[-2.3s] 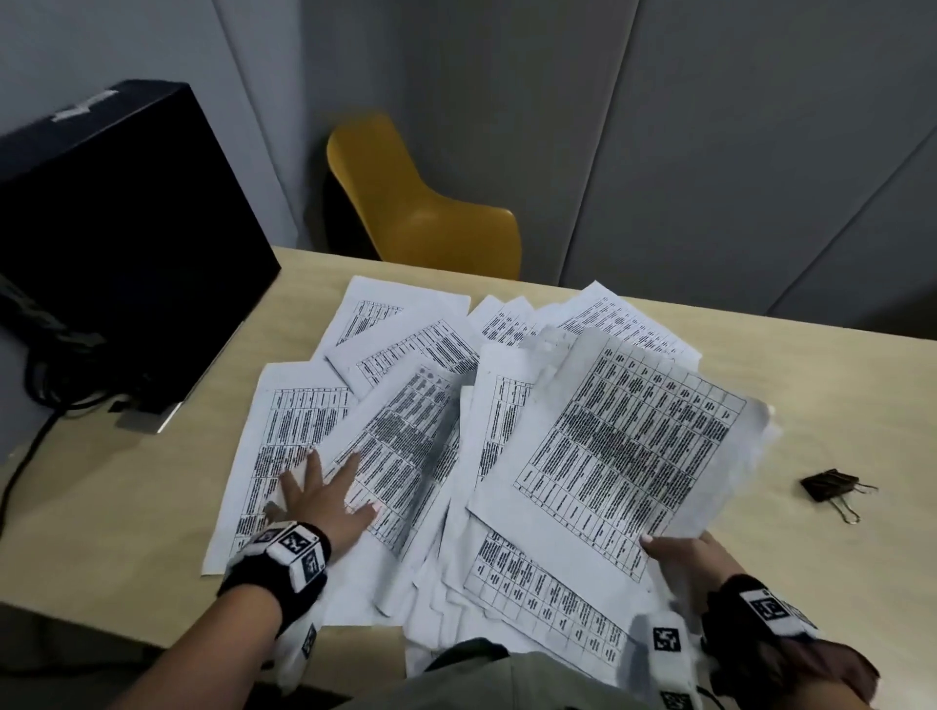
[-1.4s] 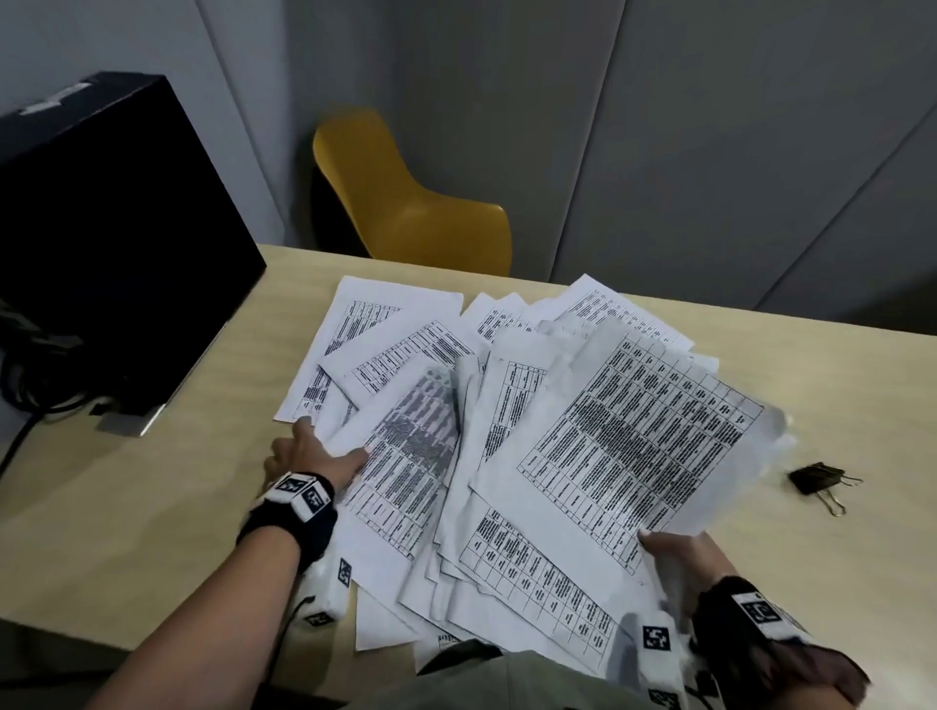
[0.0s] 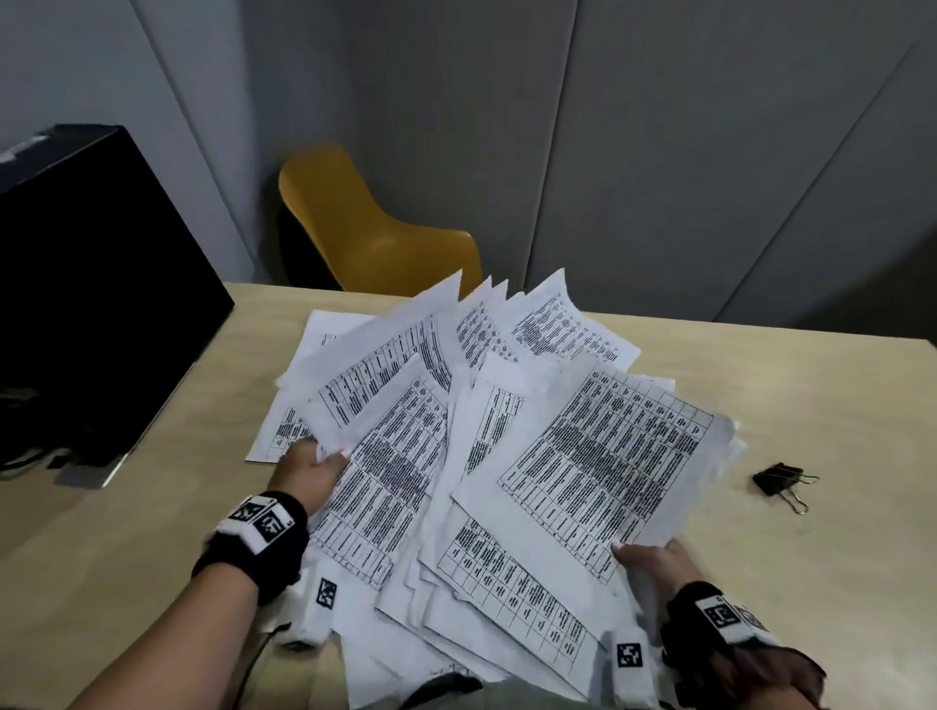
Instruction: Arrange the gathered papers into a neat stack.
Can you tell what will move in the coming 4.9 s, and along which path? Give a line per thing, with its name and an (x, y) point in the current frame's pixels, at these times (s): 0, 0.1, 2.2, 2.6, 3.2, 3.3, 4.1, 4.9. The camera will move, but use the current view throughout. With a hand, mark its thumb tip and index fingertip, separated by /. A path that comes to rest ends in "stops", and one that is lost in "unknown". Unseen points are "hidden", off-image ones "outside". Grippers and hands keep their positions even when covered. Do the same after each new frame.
stack of printed papers: (505, 476) (512, 478) hidden hidden (505, 475) (506, 478) (519, 495) (539, 495)

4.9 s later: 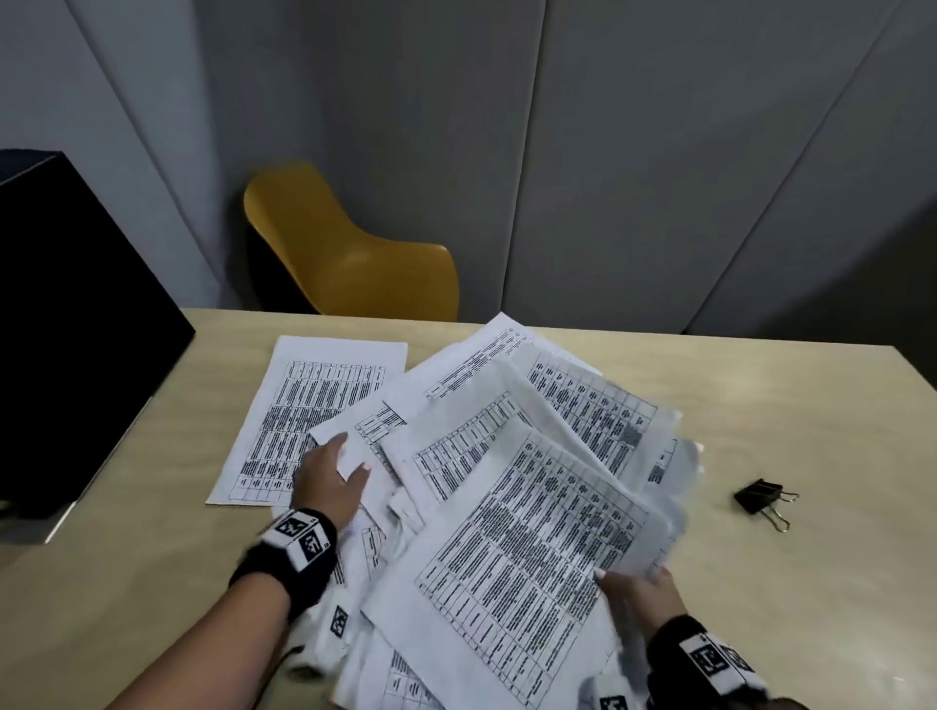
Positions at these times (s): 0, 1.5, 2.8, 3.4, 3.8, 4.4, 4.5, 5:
stack of printed papers: (520, 527) (538, 521) (540, 524) (542, 524) (532, 536) (530, 533) (521, 530) (478, 516)
left hand: (363, 464)/(343, 435) (405, 558)/(379, 492) (401, 545)/(326, 466) (369, 552)/(348, 535) (386, 566)/(361, 524) (381, 547)/(348, 526) (342, 522)/(324, 512) (249, 470)/(247, 464)
right hand: (595, 581)/(608, 579) (627, 573)/(628, 587) (634, 574)/(640, 588) (631, 575)/(630, 584) (619, 581)/(620, 595) (622, 582)/(629, 589) (622, 580)/(627, 583) (618, 583)/(623, 576)

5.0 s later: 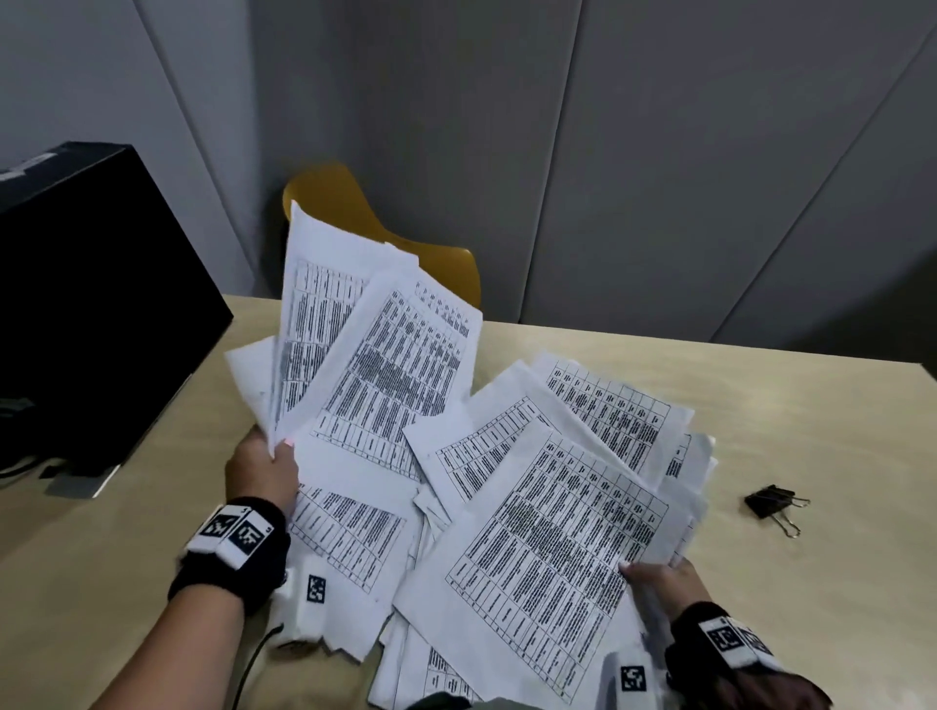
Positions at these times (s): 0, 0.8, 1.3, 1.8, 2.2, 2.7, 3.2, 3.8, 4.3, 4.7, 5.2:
stack of printed papers: (490, 498) (465, 399) (507, 479) (486, 474) (450, 479) (375, 471) (417, 484) (433, 489) (451, 487) (504, 477) (492, 448)
left hand: (281, 440)/(278, 435) (263, 325)/(255, 326) (392, 482)/(387, 471) (406, 513)/(398, 503) (368, 541)/(375, 534) (309, 535)/(312, 530) (340, 533)/(347, 528) (355, 535)/(356, 525) (369, 532)/(366, 520) (420, 517)/(404, 505) (415, 485)/(398, 476)
right hand: (623, 573)/(629, 568) (618, 575)/(629, 566) (615, 580)/(624, 568) (584, 571)/(579, 557) (550, 551)/(545, 537) (572, 550)/(555, 506) (579, 532)/(602, 508) (529, 530)/(563, 520) (526, 544)/(551, 544) (571, 577)/(572, 551) (570, 505)/(599, 523)

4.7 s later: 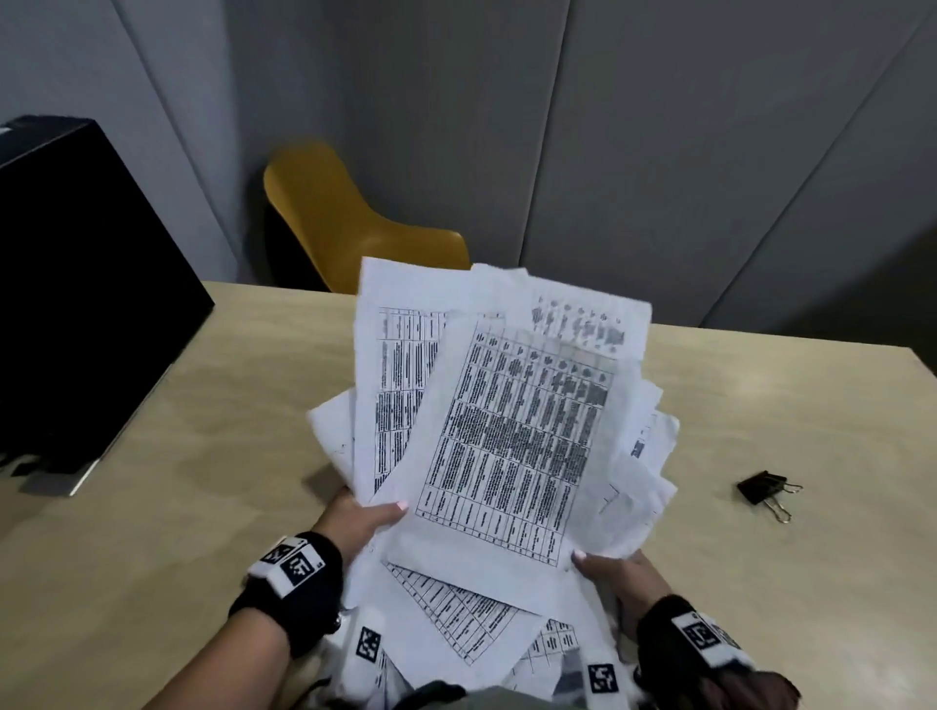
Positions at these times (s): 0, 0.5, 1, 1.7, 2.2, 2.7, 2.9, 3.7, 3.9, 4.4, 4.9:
stack of printed papers: (498, 468) (486, 439) (527, 315) (526, 336) (521, 381) (517, 397) (523, 367) (519, 399) (525, 367) (526, 415) (522, 400)
left hand: (412, 510)/(396, 498) (406, 478)/(389, 469) (429, 423)/(398, 379) (410, 430)/(404, 411) (406, 436)/(390, 415) (414, 451)/(397, 419) (406, 430)/(390, 402) (411, 425)/(403, 402) (422, 423)/(408, 395) (423, 457)/(415, 415) (421, 433)/(412, 407)
right hand: (565, 568)/(566, 541) (565, 497)/(594, 515) (596, 453)/(612, 423) (598, 444)/(620, 417) (608, 462)/(615, 436) (595, 460)/(607, 432) (610, 447)/(622, 415) (606, 442)/(615, 414) (612, 434)/(633, 401) (622, 479)/(624, 432) (594, 463)/(607, 418)

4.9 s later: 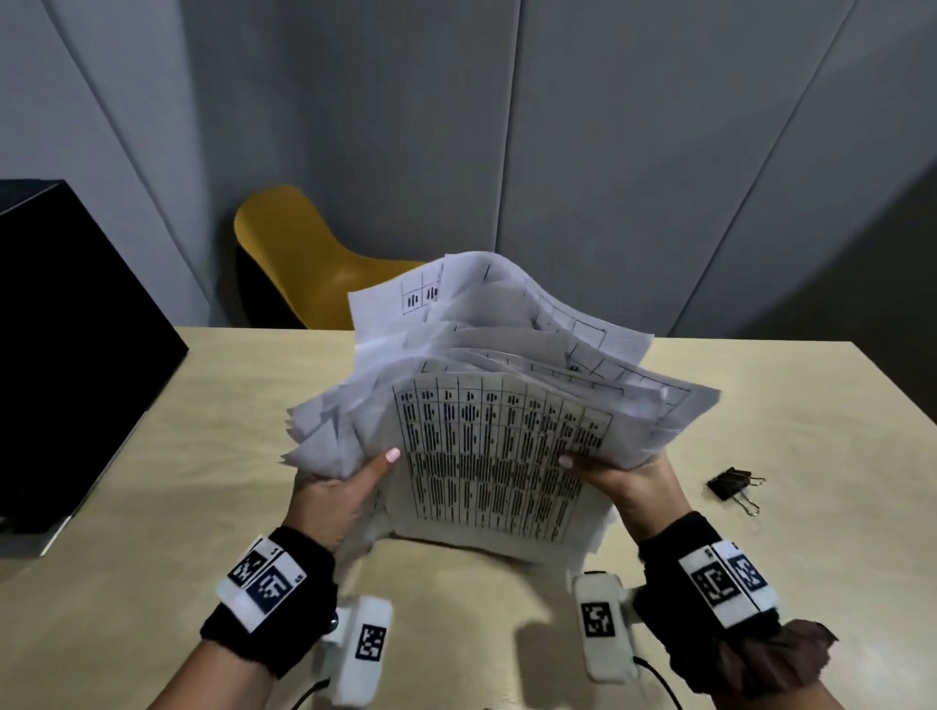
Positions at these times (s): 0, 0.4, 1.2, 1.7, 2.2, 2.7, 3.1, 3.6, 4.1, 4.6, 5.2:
stack of printed papers: (490, 417) (493, 440) (487, 444) (484, 444) (483, 440) (481, 459) (473, 454) (477, 452) (480, 454) (473, 460) (495, 420)
left hand: (397, 457)/(385, 432) (402, 464)/(389, 427) (382, 457)/(377, 423) (383, 461)/(375, 420) (386, 468)/(375, 444) (386, 474)/(377, 443) (379, 471)/(375, 458) (400, 497)/(379, 453) (395, 472)/(380, 453) (400, 486)/(381, 460) (385, 430)/(379, 401)
right hand: (563, 471)/(571, 427) (576, 464)/(599, 423) (616, 460)/(664, 411) (601, 480)/(607, 472) (604, 432)/(593, 423) (618, 412)/(611, 401) (646, 431)/(679, 391) (627, 425)/(635, 427) (690, 385)/(700, 397) (590, 429)/(594, 386) (574, 443)/(586, 416)

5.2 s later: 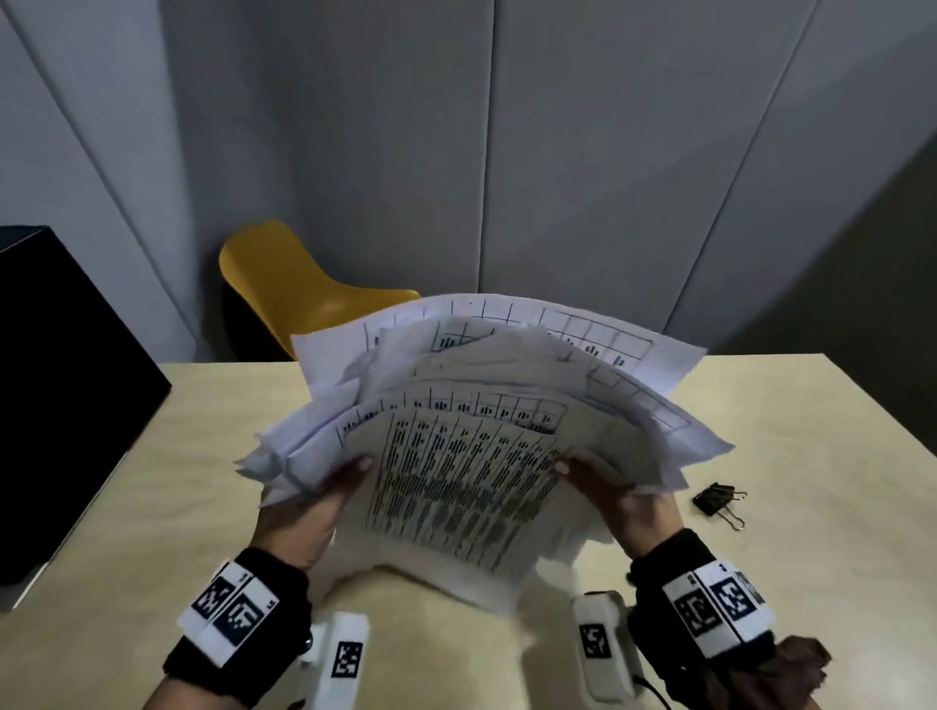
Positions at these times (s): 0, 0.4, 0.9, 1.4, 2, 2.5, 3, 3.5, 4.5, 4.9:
stack of printed papers: (476, 447) (472, 449) (464, 477) (462, 471) (462, 471) (464, 467) (457, 469) (451, 486) (447, 470) (448, 475)
left hand: (367, 462)/(360, 433) (382, 482)/(373, 455) (380, 535)/(357, 481) (366, 496)/(359, 464) (373, 520)/(358, 458) (374, 521)/(361, 460) (377, 498)/(375, 470) (375, 518)/(366, 464) (366, 494)/(342, 457) (362, 510)/(352, 458)
right hand: (554, 467)/(565, 439) (551, 486)/(561, 452) (572, 486)/(592, 432) (610, 440)/(636, 414) (616, 462)/(631, 466) (625, 401)/(616, 377) (600, 376)/(547, 355) (464, 438)/(442, 434) (584, 510)/(564, 490) (555, 531)/(586, 426)

